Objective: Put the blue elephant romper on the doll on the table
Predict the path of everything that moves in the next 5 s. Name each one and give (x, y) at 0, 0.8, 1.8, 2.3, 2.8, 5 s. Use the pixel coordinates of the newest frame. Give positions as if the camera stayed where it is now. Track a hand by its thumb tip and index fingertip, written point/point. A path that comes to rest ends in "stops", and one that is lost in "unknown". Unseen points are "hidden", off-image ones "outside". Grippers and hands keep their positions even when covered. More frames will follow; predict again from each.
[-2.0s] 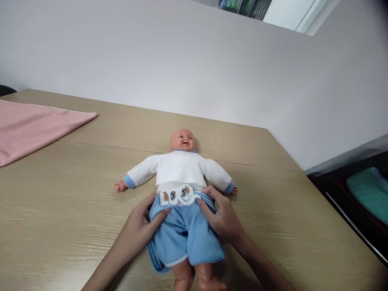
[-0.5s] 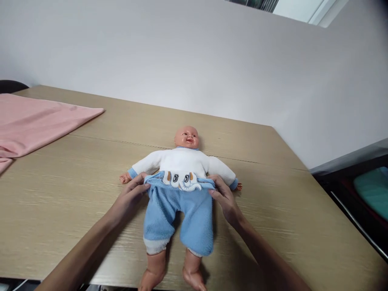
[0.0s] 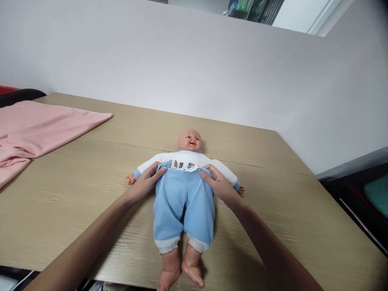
baby doll in white top: (186, 186) (188, 184) (185, 177) (183, 177) (177, 173) (184, 173)
blue elephant romper: (185, 197) (187, 196) (185, 191) (180, 189) (179, 189) (187, 189)
left hand: (169, 168)/(169, 172) (173, 178)/(174, 174) (160, 162)/(163, 166) (155, 159)/(158, 162) (154, 168)/(157, 168) unknown
right hand: (199, 170)/(200, 173) (212, 176)/(209, 176) (199, 159)/(201, 156) (153, 159)/(146, 157) (167, 150)/(153, 144) (180, 153)/(185, 157)

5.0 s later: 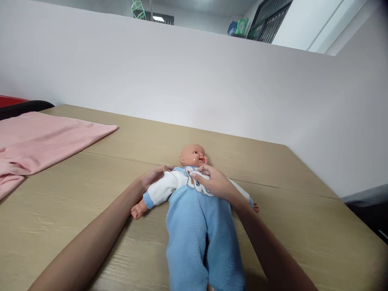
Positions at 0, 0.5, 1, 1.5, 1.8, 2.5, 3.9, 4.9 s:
right hand: (192, 174)/(197, 178) (191, 177)/(197, 180) (205, 168)/(205, 168) (242, 189)/(239, 185) (247, 210)/(248, 191) (223, 191)/(224, 182) (214, 169)/(213, 164) (239, 201)/(238, 191)

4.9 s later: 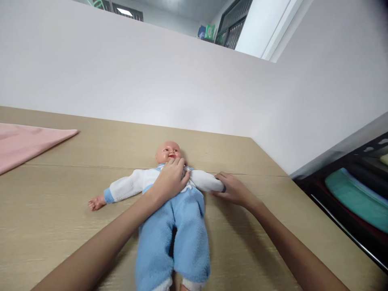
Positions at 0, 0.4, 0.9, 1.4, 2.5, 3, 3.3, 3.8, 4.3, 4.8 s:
blue elephant romper: (173, 218) (171, 218) (171, 219) (171, 217) (171, 217) (171, 217) (170, 215) (169, 220) (167, 220) (159, 229)
left hand: (189, 170)/(187, 170) (198, 181)/(196, 173) (189, 173)/(194, 171) (164, 241)/(152, 214) unknown
right hand: (212, 192)/(211, 182) (224, 195)/(224, 185) (225, 195)/(224, 183) (191, 261)/(198, 215) outside/(212, 280) (214, 267)/(208, 255) (213, 264)/(209, 248) (216, 201)/(219, 177) (218, 189)/(216, 176) (205, 178)/(206, 174)

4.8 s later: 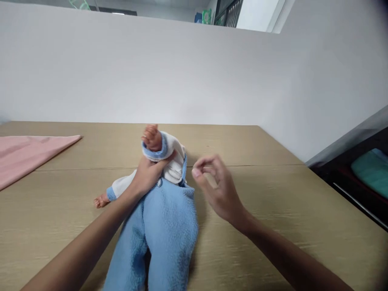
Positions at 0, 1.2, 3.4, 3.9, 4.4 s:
baby doll in white top: (165, 196) (148, 190) (129, 185) (133, 184) (157, 191)
blue elephant romper: (158, 226) (143, 225) (107, 218) (114, 215) (145, 226)
left hand: (177, 153)/(174, 147) (129, 143)/(140, 145) unknown
right hand: (194, 171)/(195, 167) (146, 186)/(156, 183) (165, 187)/(163, 179) (164, 194)/(166, 179) (150, 185)/(161, 186)

